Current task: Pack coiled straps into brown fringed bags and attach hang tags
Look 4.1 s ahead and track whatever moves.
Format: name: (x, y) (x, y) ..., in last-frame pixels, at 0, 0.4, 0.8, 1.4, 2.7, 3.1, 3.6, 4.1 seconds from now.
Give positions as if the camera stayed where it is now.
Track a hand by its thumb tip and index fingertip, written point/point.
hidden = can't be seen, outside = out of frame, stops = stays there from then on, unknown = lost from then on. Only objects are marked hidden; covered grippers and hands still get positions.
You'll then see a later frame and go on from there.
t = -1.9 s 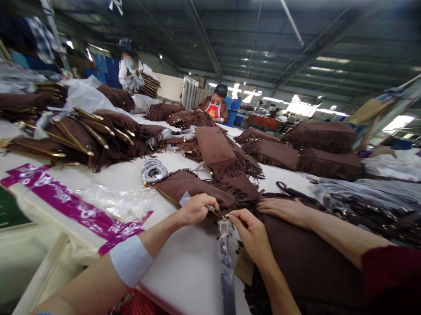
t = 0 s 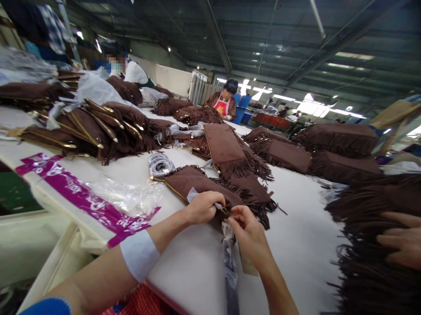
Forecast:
brown paper hang tag: (247, 261) (249, 263) (249, 261) (243, 249) (243, 247) (237, 237) (238, 230) hidden
left hand: (212, 209)/(225, 210) (229, 218)/(231, 221) (234, 219)/(229, 221) (226, 198)/(227, 204) (231, 218)/(229, 219) (228, 213)/(225, 212) (233, 225)/(240, 221) (244, 238)/(246, 228)
right hand: (229, 219)/(231, 214) (229, 216)/(233, 215) (230, 216)/(233, 217) (230, 215)/(227, 215) (232, 214)/(229, 222) (240, 248)/(241, 244) (245, 229)/(243, 235) (235, 222)/(227, 221)

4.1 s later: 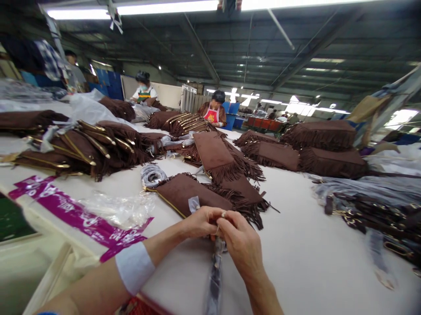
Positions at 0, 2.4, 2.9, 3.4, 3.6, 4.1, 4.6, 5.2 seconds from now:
brown fringed bag: (191, 194) (128, 125) (143, 150) stops
brown fringed bag: hidden hidden (178, 120) (233, 193) (219, 216) (215, 211) (214, 198) (226, 192)
left hand: (232, 238)/(235, 229) (168, 121)/(169, 123) (182, 96)/(184, 99) (206, 165)/(203, 164) (205, 209)/(208, 197) (222, 236)/(234, 212) (211, 199)/(221, 190) (218, 194)/(228, 184)

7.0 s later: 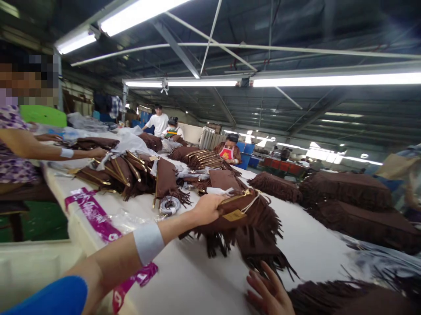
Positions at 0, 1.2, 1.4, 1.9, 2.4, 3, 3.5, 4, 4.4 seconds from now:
brown fringed bag: (227, 216) (229, 229) (230, 230) (230, 231) (233, 220) (235, 222) (230, 225) (236, 233) (223, 233)
left hand: (224, 213)/(232, 206) (229, 221)/(234, 221) (228, 218)/(231, 218) (238, 235)/(239, 234) (231, 213)/(241, 214) (233, 215)/(242, 214) (230, 221)/(239, 223) (232, 226)/(241, 229) (232, 224)/(241, 228)
right hand: (256, 272)/(260, 262) (257, 272)/(255, 268) (276, 271)/(275, 270) (250, 264)/(249, 261) (280, 274)/(277, 263) (271, 269)/(260, 265) (271, 269)/(266, 267) (290, 273)/(290, 270) outside

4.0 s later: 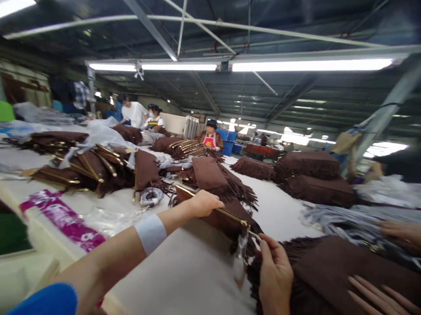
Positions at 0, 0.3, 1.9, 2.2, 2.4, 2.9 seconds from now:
brown fringed bag: (214, 213) (202, 215) (203, 208) (202, 207) (202, 208) (198, 209)
right hand: (257, 238)/(259, 235) (361, 292)/(348, 268) unknown

